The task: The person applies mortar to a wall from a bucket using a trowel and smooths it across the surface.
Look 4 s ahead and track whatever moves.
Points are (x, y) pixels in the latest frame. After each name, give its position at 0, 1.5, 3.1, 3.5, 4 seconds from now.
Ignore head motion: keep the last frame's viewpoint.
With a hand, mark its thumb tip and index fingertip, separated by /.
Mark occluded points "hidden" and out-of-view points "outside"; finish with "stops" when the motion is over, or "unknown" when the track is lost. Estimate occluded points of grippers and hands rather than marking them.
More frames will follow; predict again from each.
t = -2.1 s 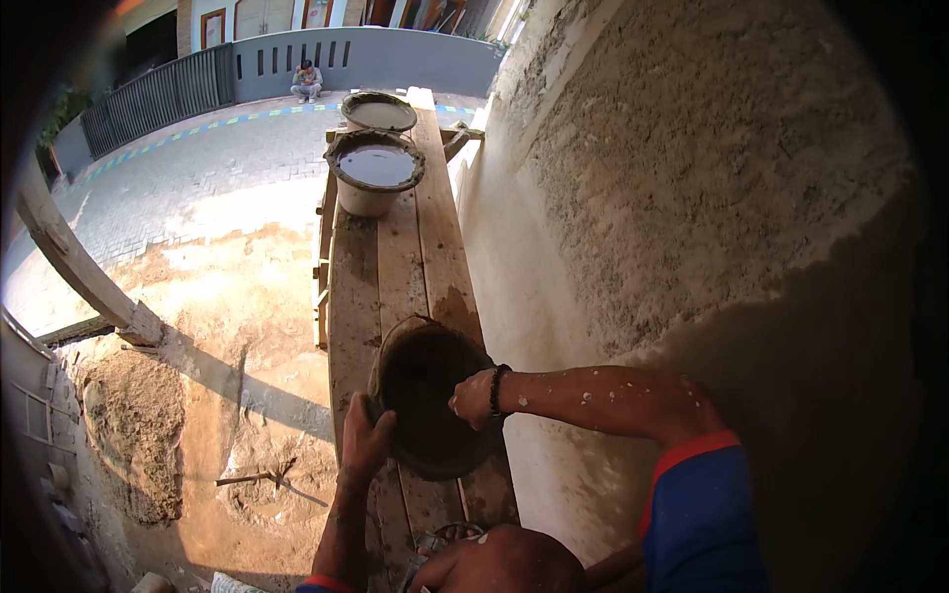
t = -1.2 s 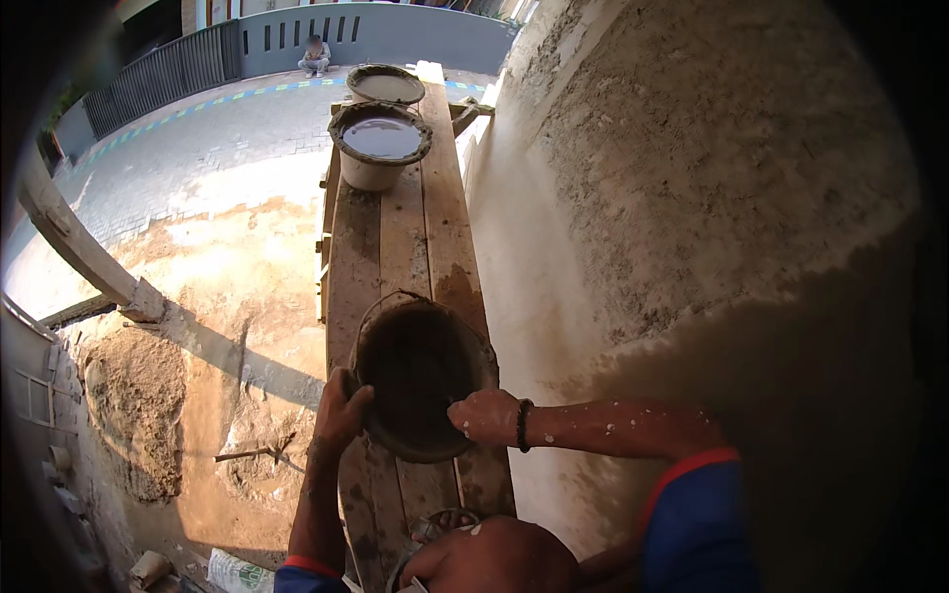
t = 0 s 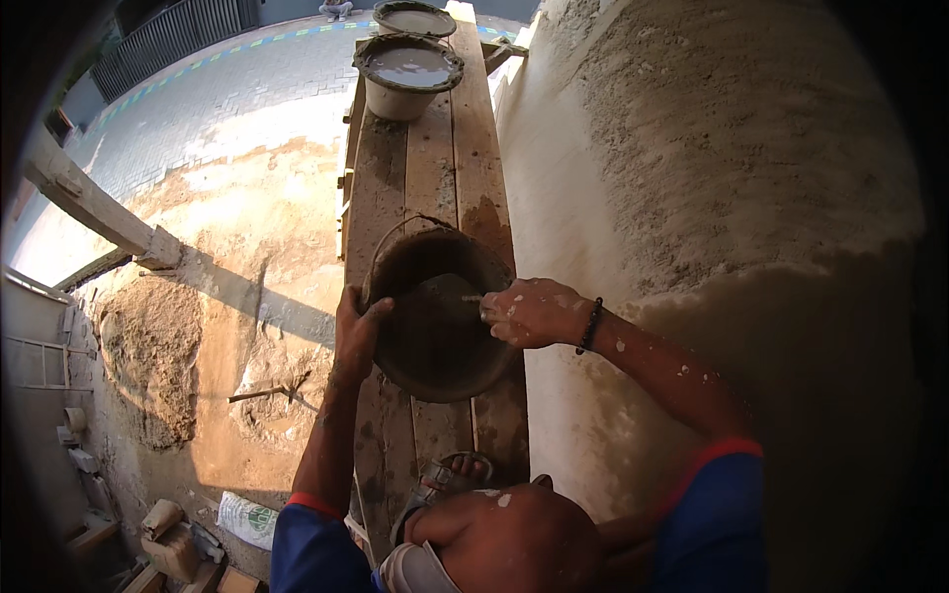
mortar-caked bucket with wire handle: (440, 313) (458, 315) (473, 317) (467, 319) (456, 311)
pointed trowel with wooden handle: (452, 304) (464, 282) (480, 287) (472, 332) (459, 344)
left hand: (388, 303)/(378, 294) (404, 312)/(397, 279) (416, 310)/(411, 278) (412, 310)/(411, 280) (400, 304)/(404, 273)
right hand: (497, 332)/(500, 319) (510, 314)/(509, 309) (503, 303)/(504, 305) (493, 361)/(493, 349) (499, 368)/(497, 361)

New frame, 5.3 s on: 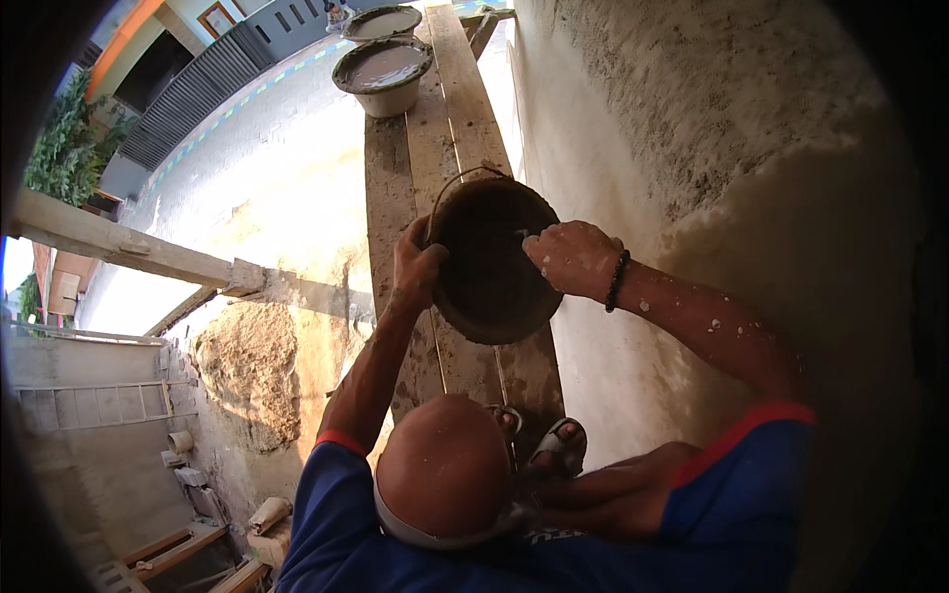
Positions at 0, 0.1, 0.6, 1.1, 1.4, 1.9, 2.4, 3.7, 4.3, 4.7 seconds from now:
mortar-caked bucket with wire handle: (494, 261) (507, 258) (504, 257) (494, 249) (492, 230) (488, 194) (483, 191) (495, 216) stops
pointed trowel with wooden handle: (515, 237) (530, 215) (505, 249) (487, 272) (517, 186) (505, 198) (482, 191) (555, 195) (514, 263) (513, 247)
left hand: (443, 251)/(443, 219) (455, 246)/(456, 214) (451, 242)/(450, 215) (445, 234)/(450, 209) (441, 219)/(446, 196) (446, 184)/(451, 161) (437, 188)/(442, 167) (452, 216)/(451, 185) (460, 217)/(461, 185) (449, 215)/(448, 188)
right hand: (544, 267)/(549, 270) (547, 239)/(551, 243) (528, 274)/(526, 266) (514, 301)/(516, 301) (557, 214)/(552, 206) (525, 204)/(530, 202) (507, 204)/(510, 197) (581, 216)/(576, 199) (524, 285)/(535, 272) (536, 273)/(552, 264)

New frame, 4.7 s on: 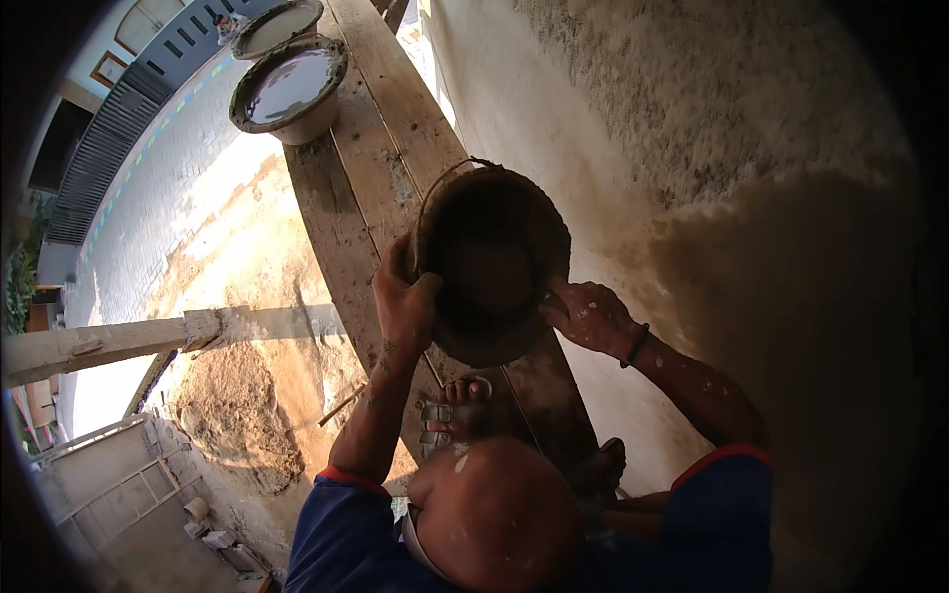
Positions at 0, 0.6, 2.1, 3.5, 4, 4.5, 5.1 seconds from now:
mortar-caked bucket with wire handle: (491, 267) (472, 258) (503, 264) (454, 260) (508, 263) (516, 267) (488, 262)
pointed trowel with wooden handle: (507, 283) (555, 288) (525, 304) (793, 97) (547, 241) (525, 305) (555, 258)
left hand: (433, 277)/(417, 235) (405, 269)/(404, 229) (450, 268)/(443, 221) (385, 276)/(382, 237) (461, 256)/(454, 210) (474, 275)/(470, 221) (421, 282)/(410, 230)
right hand: (543, 310)/(555, 293) (639, 340)/(645, 289) (534, 323)/(534, 304) (813, 138)/(816, 120) (583, 245)/(572, 224) (545, 325)/(540, 308) (618, 307)/(623, 273)

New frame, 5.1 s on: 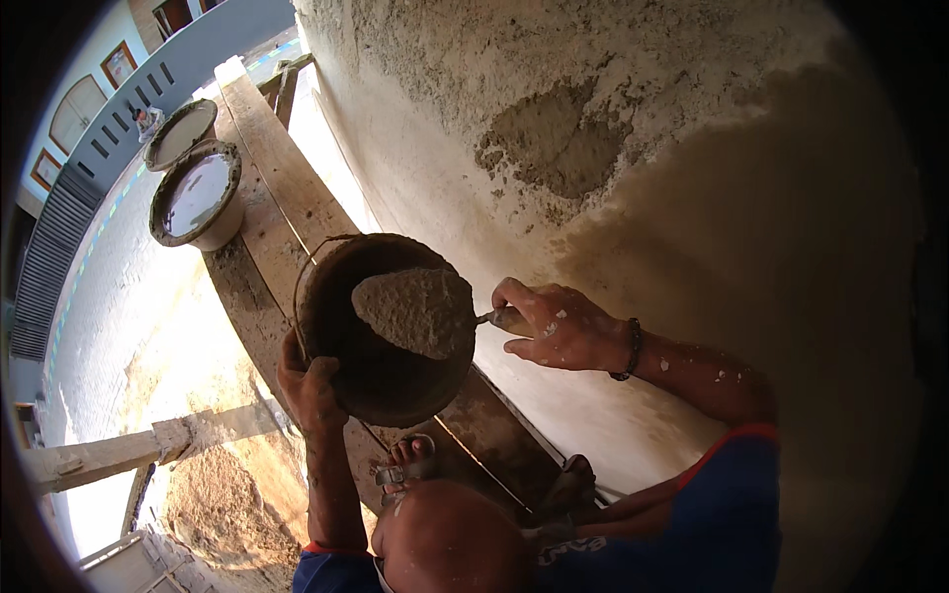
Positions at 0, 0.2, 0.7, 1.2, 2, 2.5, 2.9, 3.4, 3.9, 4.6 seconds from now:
mortar-caked bucket with wire handle: (385, 332) (368, 340) (368, 352) (391, 329) (363, 313) (309, 351) (319, 337) (357, 335) (342, 309) (342, 302)
pointed trowel with wooden handle: (437, 314) (452, 338) (739, 103) (436, 281) (393, 319) (322, 297) (658, 35) (403, 278) (404, 252) (367, 316)
left hand: (330, 363)/(312, 319) (320, 374)/(303, 330) (313, 380)/(297, 337) (352, 348)/(332, 294) (307, 352)/(283, 300) (264, 384)/(242, 343) (273, 372)/(255, 331) (313, 361)/(292, 311) (312, 345)/(288, 287) (296, 341)/(271, 288)
right hand: (509, 343)/(506, 310) (571, 359)/(560, 306) (758, 143)/(760, 123) (476, 287)/(469, 278) (445, 343)/(444, 327) (439, 308)/(423, 253) (681, 57)/(697, 46) (437, 287)/(421, 275) (448, 265)/(420, 237) (422, 351)/(415, 341)

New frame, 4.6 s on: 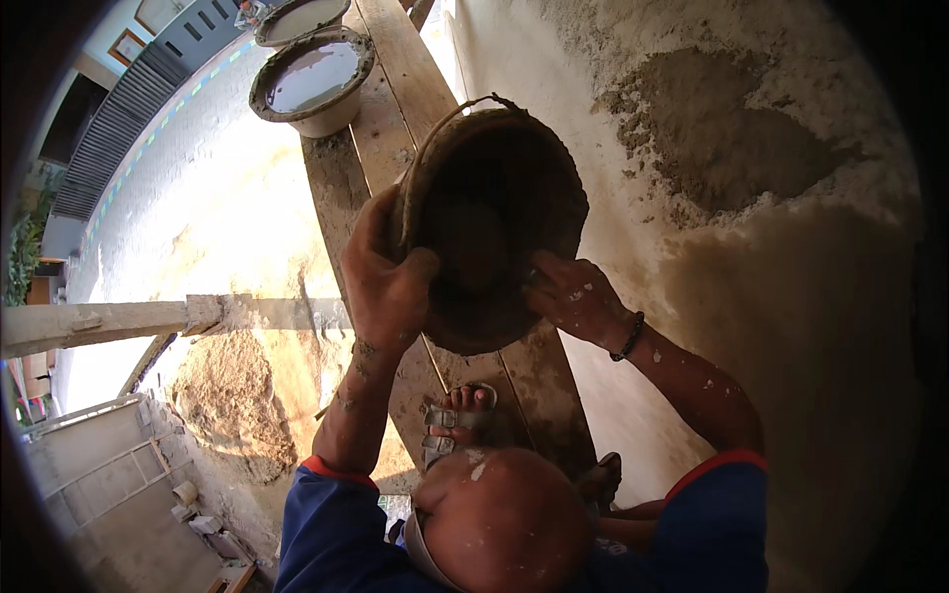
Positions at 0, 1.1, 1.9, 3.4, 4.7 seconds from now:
mortar-caked bucket with wire handle: (489, 230) (391, 251) (403, 260) (406, 256) (480, 220)
pointed trowel with wooden handle: (486, 251) (746, 47) (591, 178) (725, 17) (490, 241)
left hand: (423, 257)/(405, 190) (329, 289)/(315, 244) (348, 301)/(330, 258) (348, 284)/(335, 244) (416, 260)/(391, 188)
right hand: (533, 305)/(528, 292) (759, 69)/(770, 63) (598, 203)/(601, 207) (741, 71)/(742, 60) (538, 299)/(532, 283)

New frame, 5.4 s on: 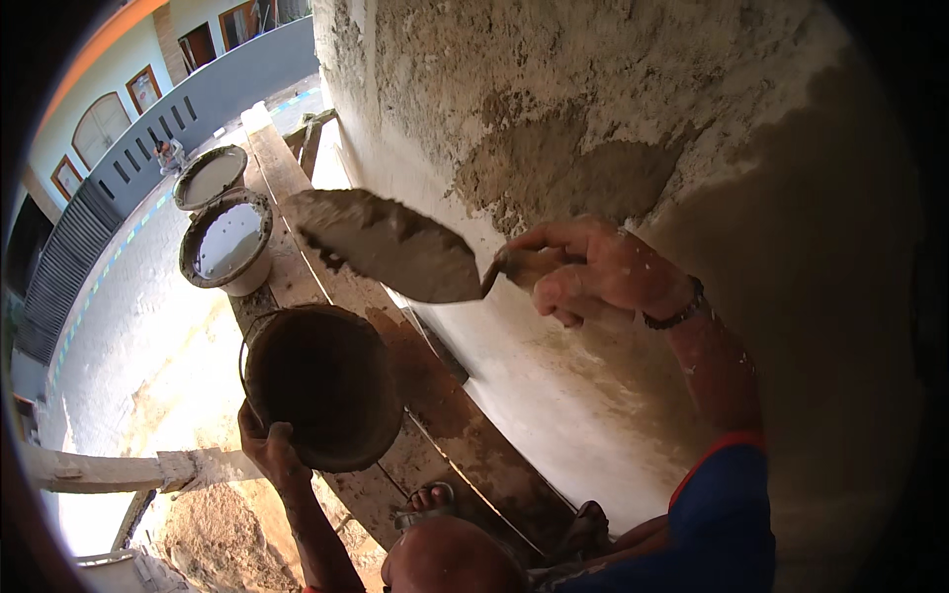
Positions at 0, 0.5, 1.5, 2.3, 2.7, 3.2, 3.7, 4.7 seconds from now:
mortar-caked bucket with wire handle: (323, 387) (380, 358) (395, 357) (402, 348) (390, 339) (393, 342) (383, 329) (375, 369)
pointed trowel with wooden handle: (430, 256) (494, 319) (414, 342) (428, 357) (422, 315) (423, 328) (425, 342) (633, 229)
left hand: (285, 427)/(263, 387) (322, 408)/(299, 366) (346, 395)/(328, 346) (358, 383)/(333, 337) (364, 384)/(339, 331) (383, 382)/(370, 324) (335, 373)/(306, 330) (330, 408)/(307, 368)
right hand: (554, 282)/(528, 237) (559, 333)/(552, 322) (464, 355)/(440, 335) (463, 369)/(452, 350) (459, 335)/(449, 307) (462, 382)/(438, 371) (473, 377)/(464, 349) (676, 270)/(671, 237)

